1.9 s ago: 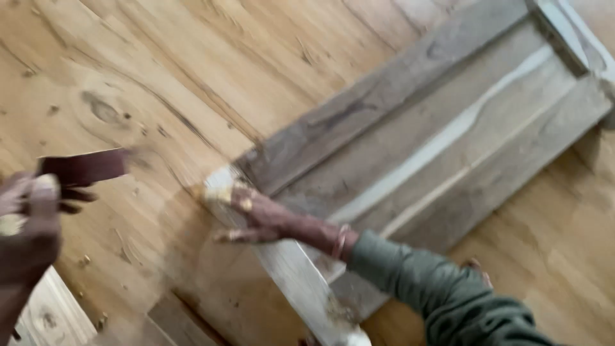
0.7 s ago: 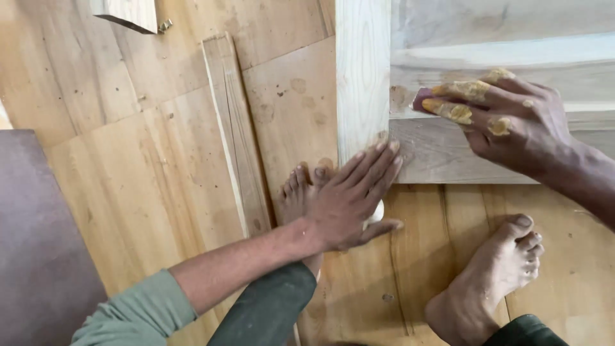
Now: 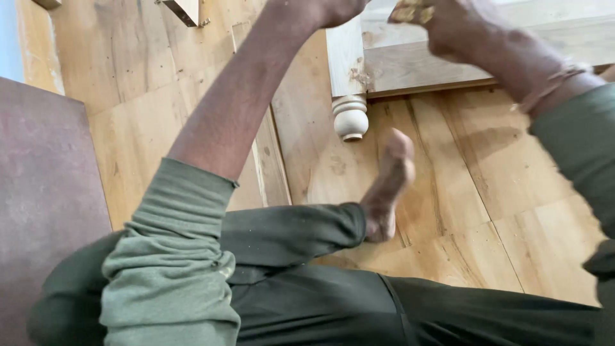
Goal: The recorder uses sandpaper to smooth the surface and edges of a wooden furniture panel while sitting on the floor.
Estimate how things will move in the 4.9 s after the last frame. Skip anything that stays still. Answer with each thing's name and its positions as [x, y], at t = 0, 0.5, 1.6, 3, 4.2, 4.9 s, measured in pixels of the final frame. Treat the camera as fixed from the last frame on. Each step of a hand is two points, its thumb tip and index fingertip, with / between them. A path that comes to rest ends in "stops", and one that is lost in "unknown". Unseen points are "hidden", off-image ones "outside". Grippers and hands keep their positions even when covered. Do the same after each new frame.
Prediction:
small maroon sandpaper piece: [395, 15] [375, 75] [384, 77] [369, 97] [369, 89] [360, 35]
left hand: [380, 8]/[352, 8] [384, 115]/[369, 72] [349, 79]/[341, 51] [339, 63]/[339, 44] [325, 54]/[331, 39] [334, 49]/[316, 29]
right hand: [438, 19]/[407, 7] [372, 114]/[372, 71] [373, 101]/[372, 66] [353, 117]/[361, 83] [354, 129]/[367, 88] [352, 86]/[363, 54]

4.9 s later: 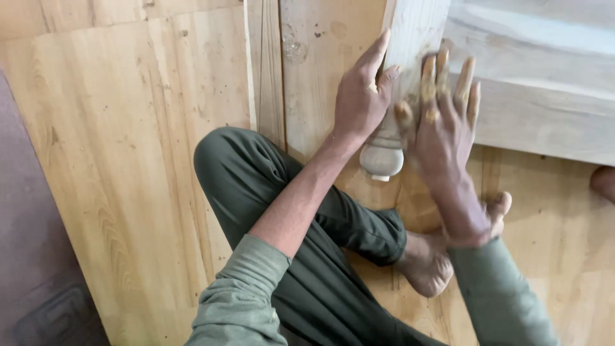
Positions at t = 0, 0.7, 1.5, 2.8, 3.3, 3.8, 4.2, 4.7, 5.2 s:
small maroon sandpaper piece: [431, 63] [429, 123] [433, 113] [456, 52] [484, 50] [479, 70] [476, 61] [467, 57] [463, 60]
left hand: [397, 71]/[383, 36] [416, 74]/[401, 84] [390, 27]/[384, 21] unknown
right hand: [400, 120]/[426, 86] [401, 163]/[435, 124] [433, 104]/[444, 91] [413, 102]/[451, 46] [435, 101]/[477, 46] [432, 118]/[466, 71] [439, 103]/[466, 52] [428, 105]/[455, 67] [425, 103]/[459, 52]

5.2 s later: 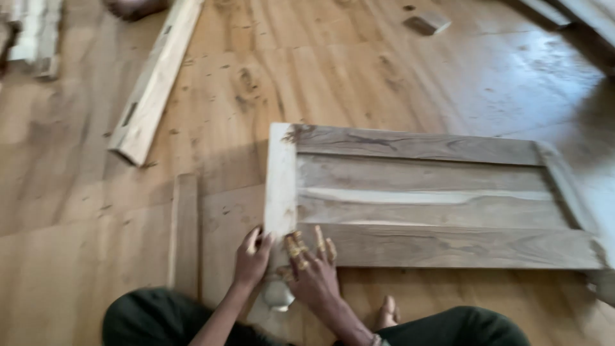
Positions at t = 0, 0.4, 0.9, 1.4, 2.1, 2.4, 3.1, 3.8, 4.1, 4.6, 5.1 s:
small maroon sandpaper piece: [293, 240] [285, 244] [288, 243] [287, 245] [285, 246] [284, 246] [283, 248] [286, 248] [292, 267] [283, 236] [284, 213]
left hand: [271, 236]/[260, 227] [258, 203]/[258, 195] [243, 196]/[253, 185] [250, 200]/[264, 188] [260, 209]/[259, 192] [262, 210]/[258, 194] [261, 211]/[258, 193] [264, 213]/[258, 197] [254, 213]/[257, 201] [264, 213]/[257, 203] [261, 218]/[256, 210]
right hand: [279, 270]/[290, 236] [273, 275]/[283, 239] [275, 272]/[285, 236] [272, 273]/[283, 239] [271, 274]/[283, 240] [270, 274]/[282, 240] [269, 277]/[281, 242] [273, 277]/[283, 244] [288, 297]/[289, 267] [274, 265]/[280, 239] [277, 245]/[284, 220]

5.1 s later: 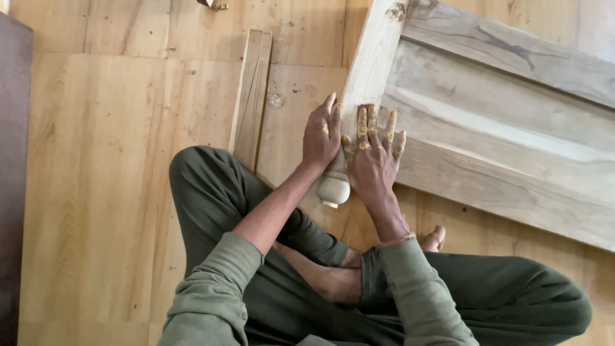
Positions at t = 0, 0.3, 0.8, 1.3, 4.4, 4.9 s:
small maroon sandpaper piece: [366, 111] [363, 132] [370, 109] [369, 140] hidden [372, 122]
left hand: [336, 109]/[332, 95] [334, 118]/[331, 103] [333, 118]/[331, 107] [335, 115]/[330, 104] outside unknown
right hand: [346, 146]/[362, 120] [346, 165]/[359, 135] [353, 143]/[363, 123] [351, 174]/[364, 150] [323, 114]/[340, 102] [362, 137]/[365, 117]

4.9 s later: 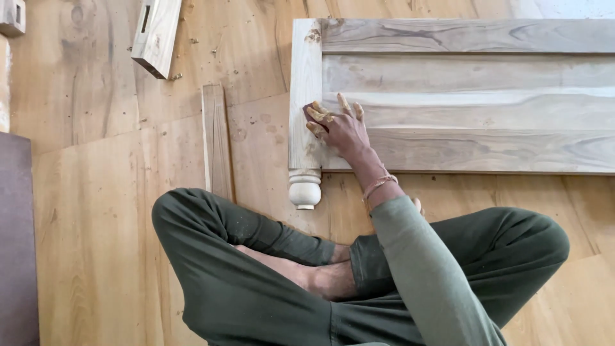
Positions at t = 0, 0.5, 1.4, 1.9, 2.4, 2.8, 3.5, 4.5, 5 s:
small maroon sandpaper piece: [312, 112] [317, 139] hidden hidden hidden hidden hidden hidden hidden
right hand: [306, 128]/[306, 111] [308, 166]/[318, 135] [322, 188]/[321, 161] [322, 189]/[321, 164] [320, 186]/[318, 158] [318, 170]/[315, 144] [332, 195]/[327, 165] [307, 190]/[314, 153] [305, 163]/[311, 127]

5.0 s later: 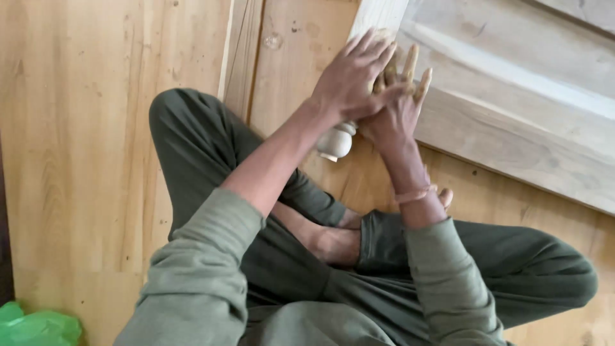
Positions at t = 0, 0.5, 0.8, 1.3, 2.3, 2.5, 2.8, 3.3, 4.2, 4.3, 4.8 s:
left hand: [403, 108]/[386, 57] [406, 115]/[392, 69] [385, 192]/[374, 139] [382, 198]/[369, 144] [378, 189]/[366, 130] [394, 141]/[378, 86] [389, 165]/[380, 109] [390, 145]/[375, 96] [405, 116]/[386, 64] [410, 109]/[390, 57] [411, 95]/[393, 42]
right hand: [350, 127]/[374, 83] [356, 134]/[380, 101] [351, 192]/[366, 153] [348, 190]/[361, 152] [343, 182]/[357, 143] [348, 148]/[363, 114] [347, 170]/[367, 120] [346, 149]/[360, 109] [348, 134]/[369, 86] [355, 125]/[378, 75] [355, 117]/[374, 61]

